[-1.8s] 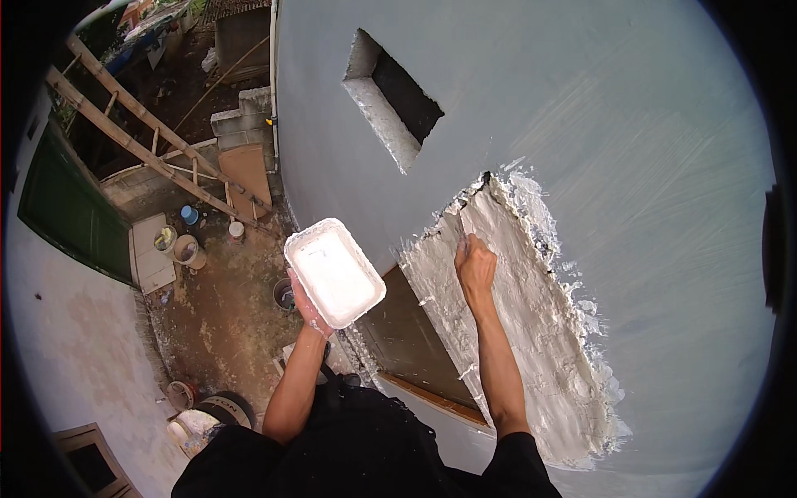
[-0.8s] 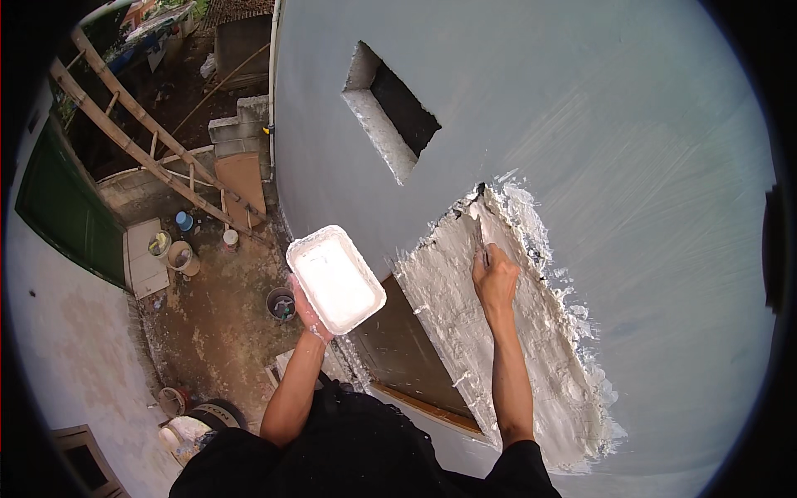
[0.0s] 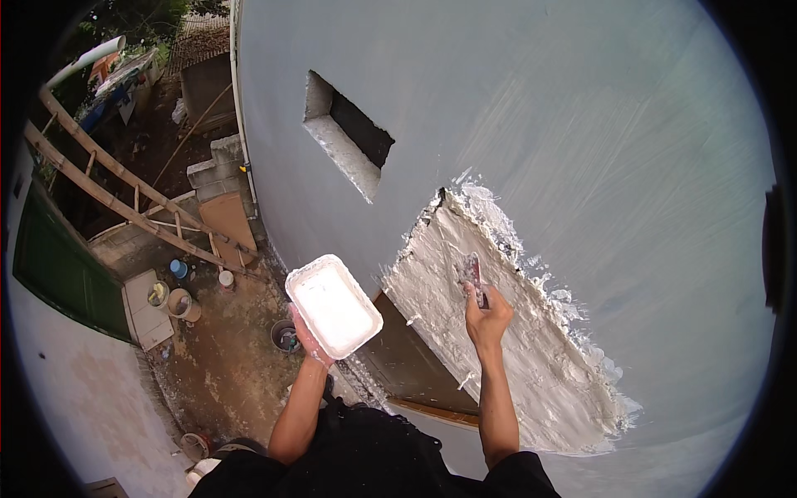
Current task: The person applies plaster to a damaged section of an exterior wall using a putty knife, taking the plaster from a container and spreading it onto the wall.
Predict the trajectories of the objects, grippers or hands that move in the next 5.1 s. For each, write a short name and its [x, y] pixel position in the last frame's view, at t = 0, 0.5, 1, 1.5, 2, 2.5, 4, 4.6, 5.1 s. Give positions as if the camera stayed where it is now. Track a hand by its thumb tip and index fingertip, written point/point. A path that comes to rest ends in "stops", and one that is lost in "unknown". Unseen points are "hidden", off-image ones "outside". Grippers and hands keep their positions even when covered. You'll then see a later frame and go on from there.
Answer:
white rectangular plaster container: [334, 306] [376, 319] [399, 340] [400, 340] [407, 337] [406, 335] hidden [404, 336] [401, 325]
red-handled putty knife: [474, 275] [467, 369] [456, 344] [447, 347] [454, 332] [411, 352] [438, 338] [450, 347] [455, 359]
left hand: [289, 305]/[319, 283] [334, 305]/[368, 295] [364, 319]/[392, 316] [366, 322]/[392, 318] [371, 316]/[402, 312] [377, 316]/[397, 311] unknown
right hand: [473, 289]/[475, 297] [474, 383]/[474, 376] [462, 359]/[466, 352] [448, 361]/[449, 357] [454, 344]/[457, 342] [420, 378]/[420, 365] [449, 350]/[450, 346] [452, 361]/[456, 361] [458, 374]/[459, 367]

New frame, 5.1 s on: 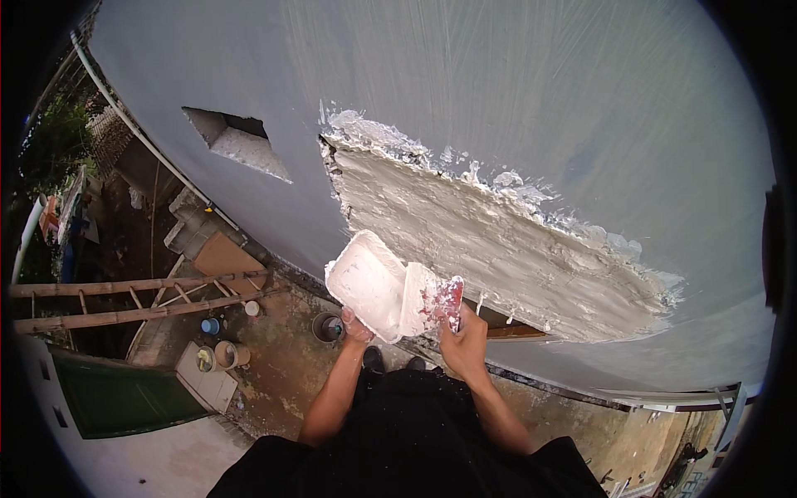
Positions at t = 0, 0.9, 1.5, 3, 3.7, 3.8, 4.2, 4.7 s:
white rectangular plaster container: [370, 285] [370, 283] [373, 272] [352, 288] [316, 300] [317, 300] [312, 301] [309, 303]
red-handled putty knife: [431, 300] [433, 297] [421, 311] [446, 303] [416, 242] [410, 243] [443, 307] [438, 284]
left hand: [342, 309]/[359, 275] [347, 313]/[364, 278] [360, 309]/[358, 269] [315, 298]/[332, 273] [282, 313]/[296, 286] [280, 312]/[297, 285] [275, 315]/[291, 287] [274, 318]/[289, 289]
right hand: [442, 315]/[441, 306] [447, 300]/[448, 296] [436, 311]/[429, 309] [441, 312]/[443, 303] [402, 241]/[412, 238] [398, 249]/[408, 244] [432, 312]/[443, 307] [429, 280]/[438, 279]

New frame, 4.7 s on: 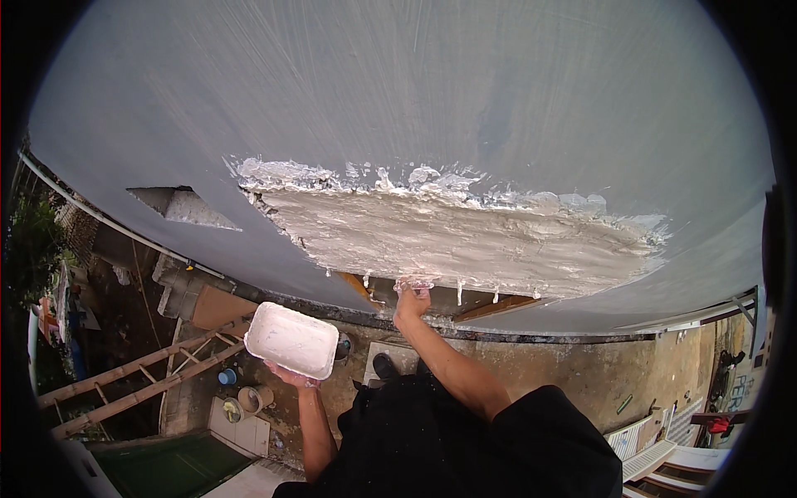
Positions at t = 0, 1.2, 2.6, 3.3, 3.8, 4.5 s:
white rectangular plaster container: [291, 340] [284, 348] [314, 342] [346, 318] [344, 311] [337, 304]
red-handled putty knife: [413, 283] [365, 257] [389, 295] [383, 314] [386, 314] [387, 331]
left hand: [263, 363]/[269, 332] [256, 371]/[264, 338] [277, 366]/[283, 335] [328, 349]/[331, 312] [340, 347]/[331, 308] [332, 347]/[325, 306]
right hand: [403, 282]/[412, 277] [358, 274]/[367, 262] [396, 323]/[393, 306] [403, 321]/[398, 304] [399, 310]/[399, 296] [406, 320]/[390, 315]

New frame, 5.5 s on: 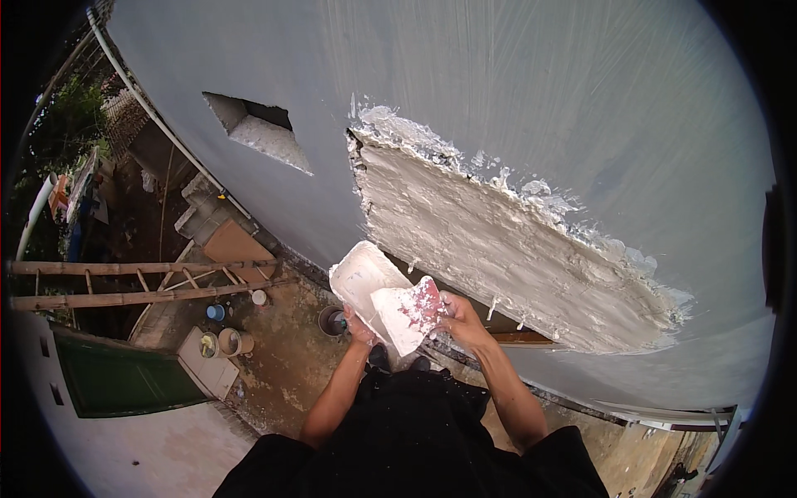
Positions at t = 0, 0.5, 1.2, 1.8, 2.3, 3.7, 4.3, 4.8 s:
white rectangular plaster container: [370, 286] [318, 303] [303, 311] [297, 313] [291, 316] [403, 298] [411, 300] [405, 293]
red-handled putty knife: [411, 311] [411, 267] [393, 209] [417, 256] [410, 222] [443, 288] [444, 293] [431, 296]
left hand: [342, 303]/[364, 276] [286, 319]/[297, 293] [273, 329]/[279, 303] [268, 330]/[276, 303] [262, 336]/[270, 305] [362, 299]/[390, 275] [373, 294]/[401, 276] [372, 292]/[403, 270]
right hand: [432, 320]/[424, 299] [406, 275]/[414, 263] [379, 205]/[398, 199] [406, 256]/[419, 257] [399, 216]/[418, 218] [463, 301]/[464, 281] [460, 302]/[460, 285] [450, 308]/[449, 292]

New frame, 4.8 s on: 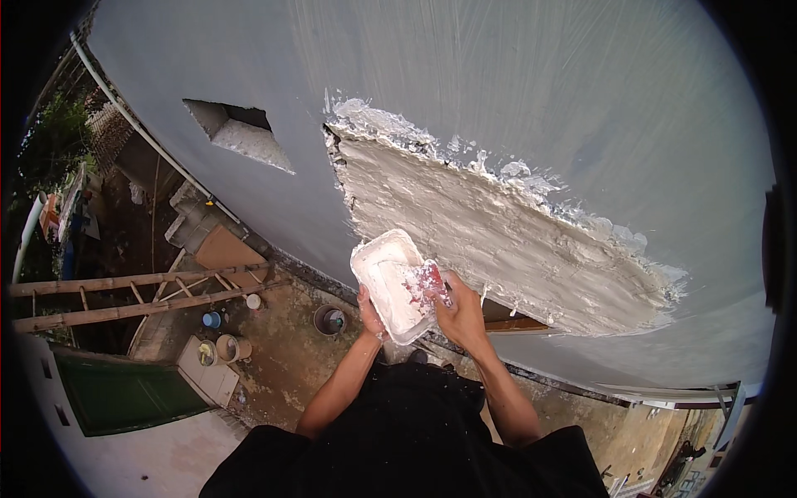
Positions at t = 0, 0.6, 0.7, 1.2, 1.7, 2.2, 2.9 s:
white rectangular plaster container: [392, 285] [396, 285] [397, 285] [402, 283] [412, 285] [424, 287] [428, 293]
red-handled putty knife: [418, 286] [417, 280] [415, 283] [417, 283] [423, 284] [434, 285] [460, 299]
right hand: [438, 298]/[436, 281] [433, 288]/[431, 275] [434, 290]/[430, 275] [437, 293]/[432, 277] [440, 298]/[435, 275] [450, 296]/[446, 272] [473, 309]/[472, 291]

